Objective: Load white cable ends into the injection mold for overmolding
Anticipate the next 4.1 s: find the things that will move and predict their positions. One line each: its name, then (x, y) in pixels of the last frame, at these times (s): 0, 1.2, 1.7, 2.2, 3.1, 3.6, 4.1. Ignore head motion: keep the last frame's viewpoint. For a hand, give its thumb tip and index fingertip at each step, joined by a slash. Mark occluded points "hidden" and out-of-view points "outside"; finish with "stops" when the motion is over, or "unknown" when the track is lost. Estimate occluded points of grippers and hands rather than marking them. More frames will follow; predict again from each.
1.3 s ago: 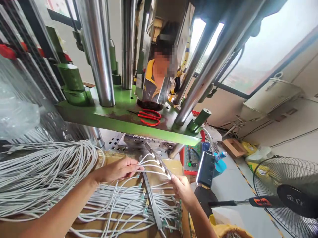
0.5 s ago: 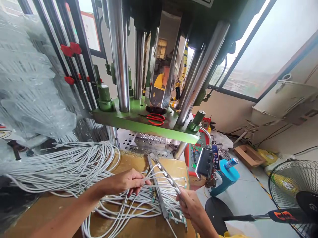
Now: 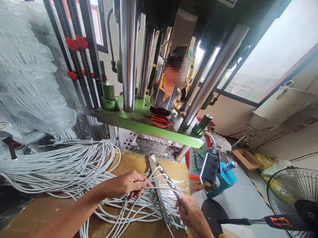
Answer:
long metal fixture bar: (160, 193) (160, 193) (160, 193) (154, 183) (152, 140) hidden hidden
bunch of white cables: (147, 182) (149, 179) (134, 202) (128, 202) hidden hidden hidden
bunch of white cables: (137, 195) (137, 195) (137, 195) (137, 195) (145, 160) (143, 156) (142, 155)
left hand: (148, 185)/(149, 194) (154, 177)/(153, 184) (127, 189)/(123, 200) unknown

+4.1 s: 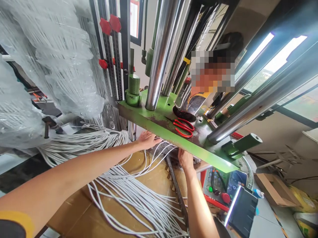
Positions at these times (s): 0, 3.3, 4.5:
left hand: (161, 140)/(158, 139) outside (143, 191)/(144, 194)
right hand: (181, 149)/(180, 148) outside (148, 202)/(149, 189)

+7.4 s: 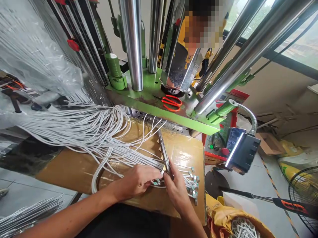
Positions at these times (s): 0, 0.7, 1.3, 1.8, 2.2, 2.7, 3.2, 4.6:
bunch of white cables: (143, 178) (143, 178) (137, 167) (140, 170) (142, 171) (139, 164) (143, 162) (145, 157)
left hand: (154, 179)/(164, 179) (155, 179)/(164, 177) (157, 162)/(158, 161) (152, 165)/(163, 165) (151, 164)/(163, 164) (155, 151)/(154, 153) (157, 152)/(162, 153) (156, 144)/(161, 145)

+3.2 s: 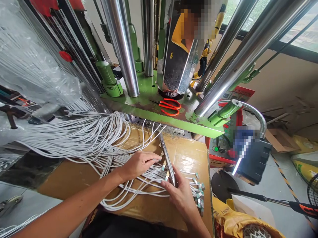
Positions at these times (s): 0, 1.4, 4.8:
long metal fixture bar: (167, 161) (167, 160) (175, 170)
bunch of white cables: (151, 136) (151, 136) (166, 150)
bunch of white cables: (144, 171) (146, 165) (155, 175)
left hand: (157, 160)/(163, 159) (157, 150)/(162, 151) (170, 149)/(170, 155)
right hand: (163, 180)/(167, 165) (162, 180)/(166, 165) (203, 166)/(197, 173)

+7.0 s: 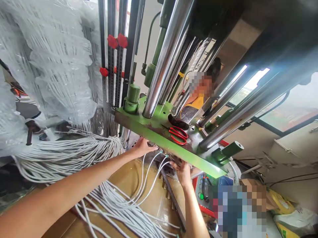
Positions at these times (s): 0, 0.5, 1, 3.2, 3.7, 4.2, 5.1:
long metal fixture bar: (166, 153) hidden hidden (173, 197) (173, 197) (173, 197) hidden
bunch of white cables: (152, 171) (151, 164) (151, 164) (149, 172) stops

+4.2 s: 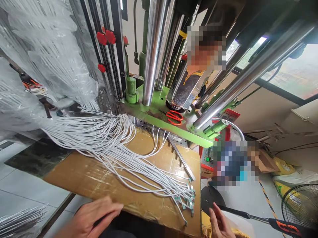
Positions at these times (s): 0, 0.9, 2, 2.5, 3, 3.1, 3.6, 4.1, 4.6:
long metal fixture bar: (181, 159) (181, 159) (181, 159) (179, 149) (169, 165) stops
bunch of white cables: hidden (153, 159) (151, 194) (140, 184) (144, 189) (145, 190) (146, 190) (144, 181) (146, 181)
left hand: (114, 209)/(125, 202) (155, 160)/(153, 165) (159, 199)/(157, 204) (158, 181)/(158, 180) (154, 189)/(164, 191) (155, 191)/(164, 193) (157, 189)/(167, 190) (160, 179)/(163, 179) (159, 178)/(164, 180)
right hand: (209, 207)/(211, 200) (180, 162)/(177, 156) (178, 180)/(174, 164) (187, 160)/(185, 152) (171, 181)/(171, 168) (168, 184)/(169, 169) (168, 185)/(169, 169) (164, 186)/(169, 169) (165, 185)/(170, 169)

